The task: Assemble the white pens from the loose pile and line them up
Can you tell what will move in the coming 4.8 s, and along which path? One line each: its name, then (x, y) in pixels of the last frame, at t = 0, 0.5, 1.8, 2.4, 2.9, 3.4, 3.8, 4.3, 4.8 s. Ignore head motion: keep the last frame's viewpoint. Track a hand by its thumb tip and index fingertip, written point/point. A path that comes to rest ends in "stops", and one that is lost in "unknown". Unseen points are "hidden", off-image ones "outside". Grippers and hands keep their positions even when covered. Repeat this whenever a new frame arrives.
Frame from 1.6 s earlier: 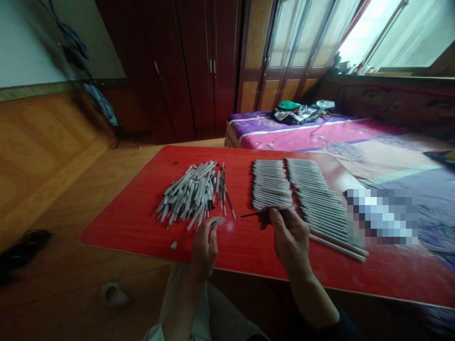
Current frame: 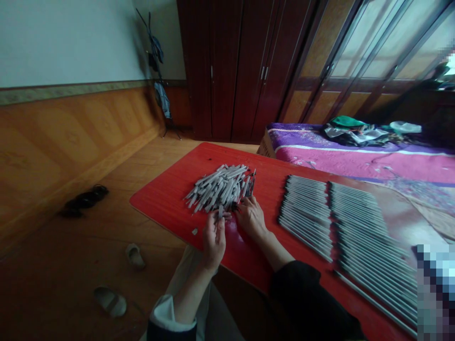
white pen barrel: (224, 214) (229, 212) stops
left hand: (222, 219)/(224, 213) (227, 218)/(230, 212) (231, 220)/(235, 211) (229, 221)/(234, 210) stops
right hand: (236, 210)/(235, 210) (240, 203)/(238, 203) (245, 210)/(243, 204) (242, 211)/(239, 207) (241, 208)/(241, 210) (241, 209)/(239, 207) stops

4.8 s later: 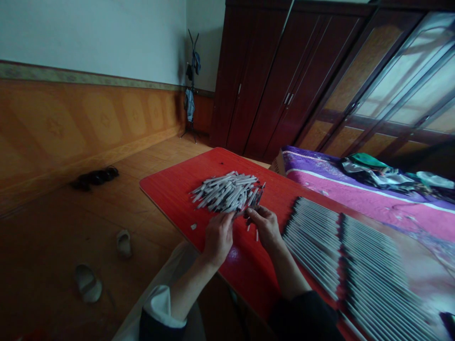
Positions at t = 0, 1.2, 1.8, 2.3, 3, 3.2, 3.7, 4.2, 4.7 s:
white pen barrel: (237, 212) (237, 212) (238, 213) (237, 213) (238, 212) (238, 214) (238, 215) (239, 216) (227, 214)
right hand: (249, 209)/(246, 209) (249, 210)/(246, 206) (247, 211)/(246, 212) (248, 210)/(245, 209) (248, 208)/(245, 208) (246, 210)/(244, 213) (257, 190)/(257, 190) (250, 195)/(249, 193) (255, 201)/(259, 205)

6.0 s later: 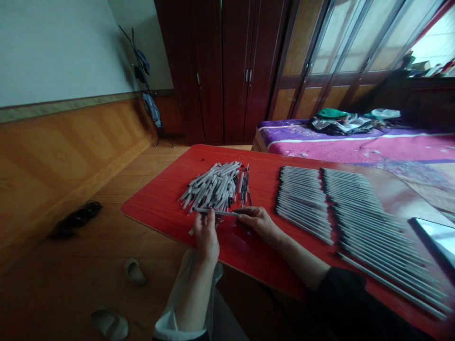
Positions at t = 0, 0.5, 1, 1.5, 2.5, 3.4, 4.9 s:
white pen barrel: (217, 212) (218, 213) (216, 213) (239, 219) hidden hidden hidden
row of assembled white pens: (367, 227) (367, 227) (367, 227) (367, 227) (367, 227) (367, 227) (374, 218)
left hand: (211, 209)/(212, 208) (215, 209)/(215, 209) (216, 209)/(215, 209) (233, 215)/(220, 202) (227, 215)/(219, 205) (227, 215)/(220, 205) (229, 216)/(223, 206)
right hand: (237, 216)/(232, 213) (237, 216)/(234, 217) (236, 216)/(231, 218) (257, 228)/(252, 227) (293, 210)/(311, 198) (286, 205)/(304, 194) (365, 253)/(384, 232)

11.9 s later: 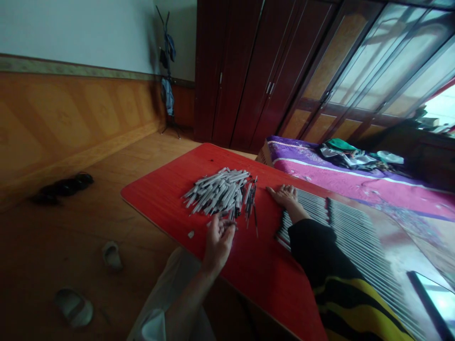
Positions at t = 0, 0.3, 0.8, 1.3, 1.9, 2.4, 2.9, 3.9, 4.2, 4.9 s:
white pen barrel: hidden hidden hidden hidden hidden hidden hidden hidden (230, 222) (197, 215)
thin black pen refill: hidden hidden hidden hidden hidden hidden hidden (250, 219) (255, 216) (236, 226)
row of assembled white pens: (307, 213) (308, 215) (306, 220) (305, 219) (308, 226) (310, 231) stops
left hand: (233, 224)/(229, 215) (233, 225)/(229, 215) (232, 226)/(228, 216) (231, 226)/(227, 216) (231, 227)/(227, 216) (230, 227)/(227, 216) (225, 221)/(227, 211) (228, 232)/(231, 226) (228, 232)/(230, 223) (205, 215)/(200, 213)
right hand: (267, 188)/(284, 185) (265, 191)/(281, 186) (260, 211)/(275, 204) (263, 206)/(279, 197) (259, 235)/(271, 219) (257, 225)/(258, 218) (261, 226)/(260, 216) (258, 225)/(252, 216) (262, 223)/(257, 212) (248, 234)/(241, 222)

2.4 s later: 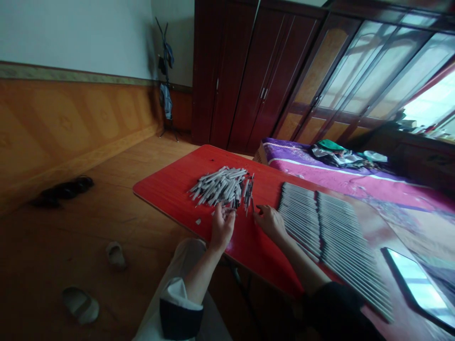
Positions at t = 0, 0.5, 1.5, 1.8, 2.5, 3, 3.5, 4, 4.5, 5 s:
white pen barrel: hidden hidden hidden (232, 209) (205, 202) (210, 202) (229, 207) (233, 205) (228, 204) (223, 204)
thin black pen refill: hidden hidden (249, 207) (253, 205) (237, 211) (236, 209) hidden hidden hidden hidden
left hand: (233, 211)/(230, 203) (229, 207)/(230, 199) (231, 218)/(233, 213) (231, 217)/(233, 210) (212, 202)/(207, 201) (221, 202)/(215, 199) (237, 208)/(231, 202) (234, 208)/(224, 193) (229, 209)/(230, 203) (227, 205)/(227, 202)
right hand: (255, 212)/(256, 207) (258, 213)/(258, 205) (256, 212)/(251, 205) (259, 210)/(255, 202) (248, 217)/(242, 208) (249, 216)/(244, 208) (249, 213)/(246, 203) (255, 205)/(253, 207) (256, 189)/(252, 190) (243, 205)/(242, 202)

